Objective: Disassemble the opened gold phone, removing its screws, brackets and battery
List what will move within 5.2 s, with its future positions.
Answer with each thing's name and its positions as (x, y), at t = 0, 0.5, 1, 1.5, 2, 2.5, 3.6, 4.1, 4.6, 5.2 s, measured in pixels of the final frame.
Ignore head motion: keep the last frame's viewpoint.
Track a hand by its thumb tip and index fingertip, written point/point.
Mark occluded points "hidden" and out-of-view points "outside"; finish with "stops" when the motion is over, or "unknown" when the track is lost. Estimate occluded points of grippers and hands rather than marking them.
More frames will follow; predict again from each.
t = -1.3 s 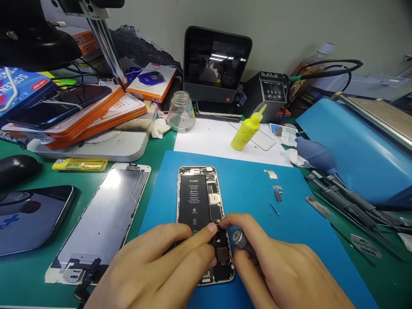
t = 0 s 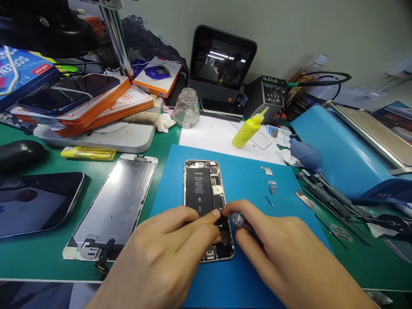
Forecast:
gray precision screwdriver: (245, 224) (248, 226) (248, 253) (252, 232) (254, 231) (240, 222) (261, 229) (341, 214) (305, 233) (311, 233)
black loudspeaker module: (224, 238) (224, 238) (224, 238) (224, 238) (224, 238) (224, 236) (233, 252) (309, 228) (287, 224) (293, 217)
left hand: (205, 228)/(218, 230) (216, 256)/(223, 263) (220, 258)/(220, 274) (213, 263)/(217, 275) (214, 262)/(222, 276) (213, 266)/(221, 274) (193, 245)/(211, 243) unknown
right hand: (240, 218)/(227, 222) (236, 216)/(225, 221) (253, 239)/(223, 214) (243, 223)/(223, 223) (244, 222)/(224, 216) (238, 220)/(227, 222) (252, 237)/(230, 229) (313, 205)/(300, 214) (283, 226)/(280, 211) (298, 221)/(286, 206)

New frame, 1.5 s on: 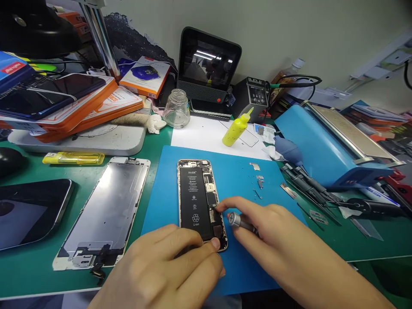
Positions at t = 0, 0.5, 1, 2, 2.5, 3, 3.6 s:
gray precision screwdriver: (243, 223) (245, 222) (233, 215) (250, 220) (317, 200) (289, 220) (295, 220)
black loudspeaker module: (218, 230) (218, 230) (218, 230) (226, 242) (291, 215) (274, 213) (278, 207)
left hand: (208, 254)/(213, 266) (209, 253)/(217, 265) (209, 257)/(216, 264) (189, 240)/(206, 236) unknown
right hand: (235, 215)/(217, 217) (236, 215)/(217, 211) (230, 213)/(221, 217) (243, 228)/(223, 222) (294, 195)/(285, 203) (271, 216)/(268, 202) (283, 210)/(273, 198)

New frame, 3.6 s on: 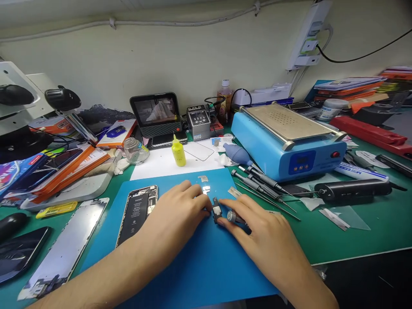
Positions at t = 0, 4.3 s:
gray precision screwdriver: (238, 221) (227, 211)
black loudspeaker module: (217, 210) (215, 198)
left hand: (201, 208)/(206, 212) (120, 269)/(120, 237)
right hand: (225, 213)/(217, 202) (222, 217)/(229, 170)

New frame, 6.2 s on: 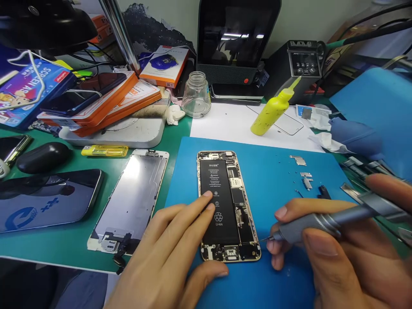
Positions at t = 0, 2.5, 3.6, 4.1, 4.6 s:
gray precision screwdriver: (325, 223) (248, 240) hidden (277, 225) (280, 222)
left hand: (212, 254)/(211, 207) (215, 234)/(215, 194) (206, 231)/(216, 232) (199, 227)/(215, 225) (201, 230)/(219, 227)
right hand: (294, 218)/(338, 180) (235, 236)/(263, 207) unknown

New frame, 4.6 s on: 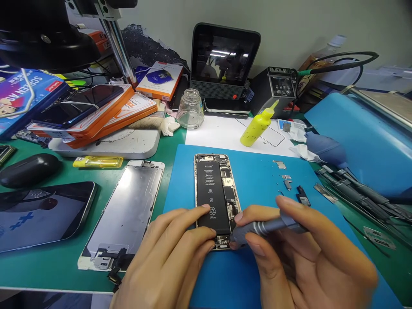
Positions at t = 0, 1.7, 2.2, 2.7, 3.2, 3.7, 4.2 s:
gray precision screwdriver: (265, 227) (250, 234) (269, 229) (270, 230) (271, 231) (258, 238) (252, 242)
left hand: (196, 240)/(214, 235) (193, 239)/(213, 233) (199, 240)/(212, 236) (199, 235)/(213, 237) (198, 235)/(211, 237) (196, 237)/(210, 237) (221, 250)/(213, 235)
right hand: (244, 230)/(260, 198) (216, 249)/(244, 197) (246, 228)/(266, 192) unknown

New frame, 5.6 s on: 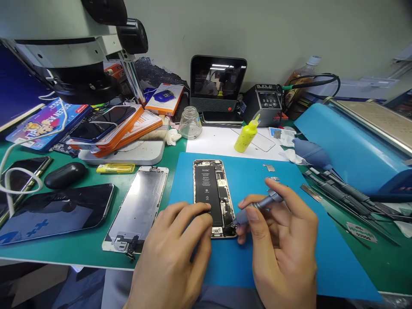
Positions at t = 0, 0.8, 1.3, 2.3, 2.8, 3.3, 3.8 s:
gray precision screwdriver: (257, 207) (248, 206) (250, 210) outside (391, 229) (386, 229) (381, 229)
small silver metal bracket: (217, 231) (217, 231) (216, 232) (235, 186) (242, 171) stops
left hand: (201, 224)/(214, 224) (203, 230)/(214, 228) (200, 237)/(214, 230) (253, 177)/(246, 168) (237, 175)/(235, 166) (235, 174)/(234, 165) (235, 170)/(232, 160)
right hand: (247, 209)/(264, 179) (248, 201)/(255, 180) (253, 203)/(259, 180) outside (379, 220)/outside (381, 218)/(403, 198) (377, 217)/(402, 198)

